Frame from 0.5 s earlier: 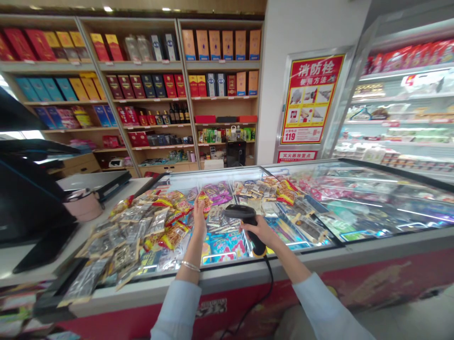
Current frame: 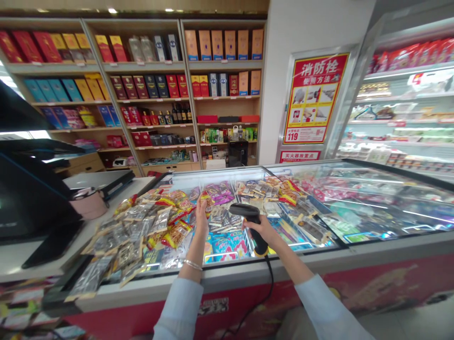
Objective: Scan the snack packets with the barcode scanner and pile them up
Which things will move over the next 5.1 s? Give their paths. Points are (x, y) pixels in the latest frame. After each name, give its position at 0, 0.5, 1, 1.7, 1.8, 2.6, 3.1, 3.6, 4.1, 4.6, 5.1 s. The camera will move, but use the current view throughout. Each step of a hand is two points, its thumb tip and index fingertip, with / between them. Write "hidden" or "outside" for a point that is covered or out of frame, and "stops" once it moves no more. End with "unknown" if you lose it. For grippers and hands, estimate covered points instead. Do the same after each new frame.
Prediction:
black barcode scanner: (253, 223) (246, 209) (208, 213) (201, 221) (202, 221) (202, 221) (202, 221) (202, 222) (201, 222) (201, 222) (240, 203)
red and yellow snack packet: (206, 203) (175, 200) (137, 196) (127, 218) (127, 219) (127, 233) stops
right hand: (244, 222)/(245, 225) (238, 206)/(240, 209) (203, 210)/(203, 213) (197, 218)/(197, 219) (197, 218)/(197, 219) (197, 218)/(198, 219) (197, 218)/(197, 220) (197, 218)/(197, 220) (197, 219)/(197, 220) (197, 218)/(198, 220) (236, 200)/(235, 201)

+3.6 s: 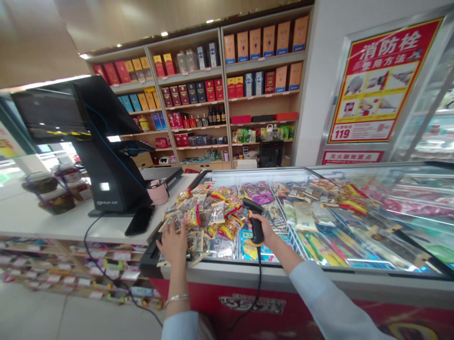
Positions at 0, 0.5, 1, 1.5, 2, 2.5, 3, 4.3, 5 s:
black barcode scanner: (255, 219) (255, 219) (255, 219) (301, 205) (423, 228) outside outside (447, 239) (436, 227)
small clear brown snack packet: hidden hidden hidden hidden hidden hidden (345, 213) (342, 213) (307, 191)
left hand: (183, 223)/(174, 220) (182, 221)/(173, 218) (180, 224)/(172, 221) (210, 200)/(202, 191) (313, 205)/(302, 194) (332, 207)/(325, 202) (356, 217)/(344, 212) (357, 219)/(355, 220) (312, 190)/(311, 193)
right hand: (251, 215)/(250, 217) (251, 215)/(250, 216) (251, 215)/(251, 216) (296, 201)/(294, 202) (413, 220)/(409, 219) (451, 234)/(451, 235) (449, 234)/(448, 234) (433, 230)/(435, 231) (420, 217)/(419, 219)

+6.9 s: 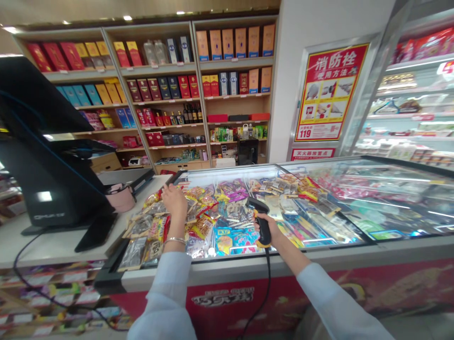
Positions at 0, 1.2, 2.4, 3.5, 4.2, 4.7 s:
black barcode scanner: (262, 219) (262, 220) (309, 198) (309, 195) (270, 204) (271, 204)
small clear brown snack packet: hidden hidden (261, 179) (250, 179) (226, 191) (228, 188)
left hand: (179, 189)/(171, 185) (190, 195)/(188, 193) (266, 186)/(261, 183) (252, 186)/(247, 182) (229, 197)/(225, 192) (230, 197)/(227, 193)
right hand: (257, 214)/(256, 216) (257, 216)/(257, 217) (302, 193)/(303, 195) (303, 191)/(304, 193) (265, 200)/(265, 202) (264, 201)/(264, 203)

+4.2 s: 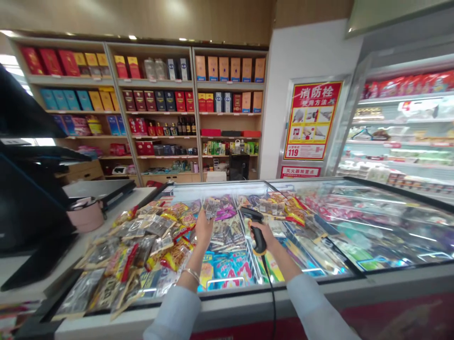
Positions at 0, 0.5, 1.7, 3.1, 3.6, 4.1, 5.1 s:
black barcode scanner: (255, 228) (256, 228) (248, 232) (303, 226) (303, 227) (305, 226) (235, 231)
small clear brown snack packet: hidden hidden hidden (250, 200) (250, 201) (250, 200) (202, 208)
left hand: (212, 217)/(209, 212) (213, 217)/(211, 212) (174, 213)/(164, 208) (261, 211)/(255, 202) (268, 210)/(257, 204) (264, 207)/(260, 206) (204, 218)/(199, 217)
right hand: (250, 222)/(250, 224) (249, 224)/(248, 226) (242, 227)/(241, 231) (299, 220)/(299, 222) (298, 220)/(299, 223) (299, 220)/(301, 224) (228, 225)/(227, 227)

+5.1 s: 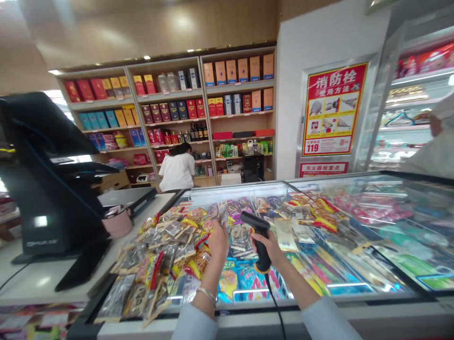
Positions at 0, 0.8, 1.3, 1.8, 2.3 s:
black barcode scanner: (260, 239) (263, 237) (258, 235) (227, 244) (226, 244)
small clear brown snack packet: (221, 213) (227, 213) (208, 211) hidden hidden
left hand: (224, 224)/(219, 223) (227, 225)/(222, 223) (207, 220)/(201, 216) (173, 229)/(163, 224) (183, 230)/(180, 219)
right hand: (251, 233)/(250, 234) (254, 233)/(254, 236) (250, 228)/(251, 230) (219, 237)/(220, 241) (221, 239)/(220, 239)

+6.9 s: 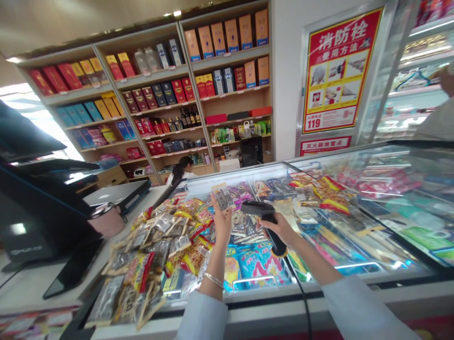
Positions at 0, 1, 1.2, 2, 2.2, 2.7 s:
black barcode scanner: (268, 222) (272, 220) (267, 220) (217, 233) (217, 235) (240, 224)
small clear brown snack packet: (223, 197) (225, 203) (212, 209) hidden hidden hidden
left hand: (231, 208)/(211, 195) (230, 214)/(226, 201) (218, 216)/(217, 204) (168, 227)/(163, 219) (169, 227)/(165, 220) (195, 223)/(193, 220)
right hand: (258, 221)/(259, 228) (264, 216)/(265, 219) (260, 215)/(261, 218) (212, 229)/(211, 231) (213, 229)/(212, 231) (235, 218)/(235, 221)

